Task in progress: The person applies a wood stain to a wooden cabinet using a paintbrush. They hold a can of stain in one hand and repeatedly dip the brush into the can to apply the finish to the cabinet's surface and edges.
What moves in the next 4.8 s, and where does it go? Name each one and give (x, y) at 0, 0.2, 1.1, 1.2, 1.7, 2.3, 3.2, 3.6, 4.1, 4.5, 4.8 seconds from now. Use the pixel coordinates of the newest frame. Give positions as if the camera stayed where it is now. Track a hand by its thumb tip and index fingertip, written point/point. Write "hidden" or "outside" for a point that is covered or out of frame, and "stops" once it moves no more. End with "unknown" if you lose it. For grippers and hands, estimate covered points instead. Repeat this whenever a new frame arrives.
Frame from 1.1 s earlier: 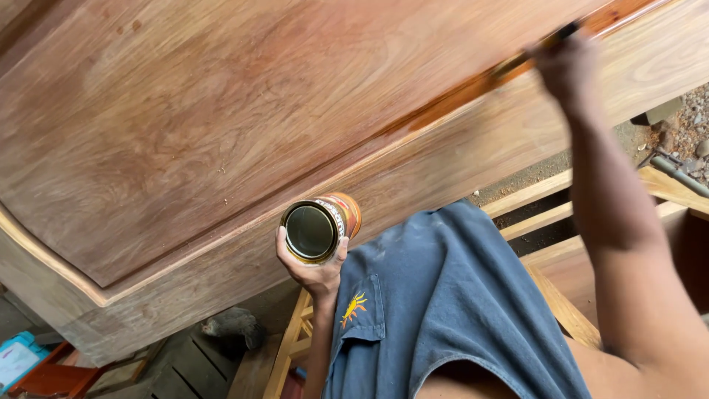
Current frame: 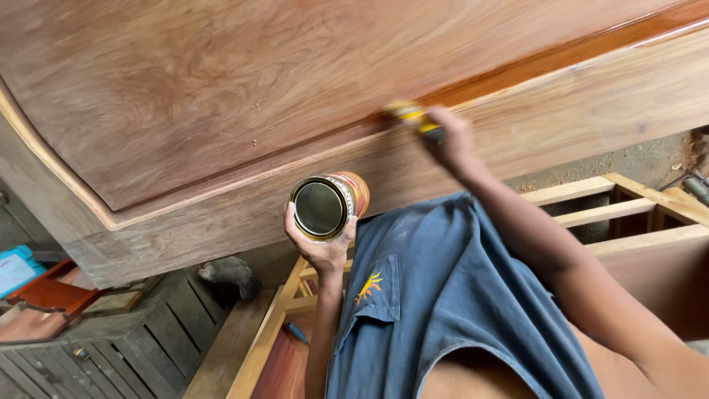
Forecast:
orange can of wood stain: (328, 205) (321, 203) (323, 203) (329, 200) (348, 208) (405, 188) (478, 173) (477, 175) (373, 199) (326, 218) (324, 218)
paintbrush with yellow and black handle: (414, 117) (449, 114) (530, 57) (468, 82) (437, 96) outside (536, 183) (569, 198) (506, 110) (476, 120) (471, 57)
left hand: (356, 218)/(290, 203) (349, 218)/(283, 203) (349, 215)/(290, 203) (356, 214)/(296, 200) (376, 222)/(315, 208) (430, 209)/(377, 173) (491, 206)/(462, 148) (489, 208)/(455, 153) (403, 216)/(343, 187) (352, 226)/(287, 220) (352, 226)/(285, 220)
right hand: (419, 136)/(424, 122) (433, 124)/(444, 127) (493, 79)/(515, 66) (466, 93)/(489, 82) (436, 112)/(439, 91) (679, 39)/(699, 31) (525, 183)/(536, 177) (560, 191)/(570, 188) (510, 106)/(516, 99) (476, 116)/(481, 106) (456, 57)/(464, 44)

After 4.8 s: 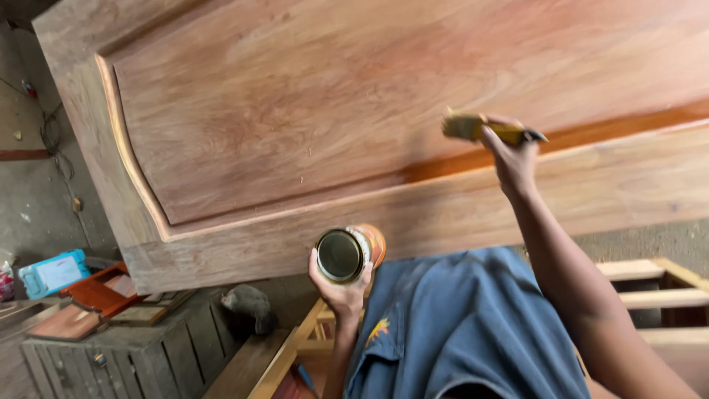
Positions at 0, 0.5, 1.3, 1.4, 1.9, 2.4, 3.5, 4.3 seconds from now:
orange can of wood stain: (348, 253) (341, 258) (326, 257) (324, 258) (335, 249) (336, 245) (344, 250) (360, 236)
paintbrush with yellow and black handle: (490, 130) (418, 134) (434, 108) (377, 127) (397, 144) (438, 144) (415, 181) (478, 157)
left hand: (372, 264)/(313, 250) (360, 274)/(306, 261) (347, 272)/(294, 257) (346, 271)/(293, 256) (354, 264)/(303, 245) (359, 261)/(307, 236) (366, 264)/(316, 238) (384, 254)/(335, 222)
right hand: (477, 129)/(484, 119) (430, 135)/(423, 128) (430, 117)/(421, 104) (394, 130)/(384, 118) (407, 145)/(405, 137) (440, 151)/(435, 143) (422, 187)/(412, 181) (487, 153)/(481, 153)

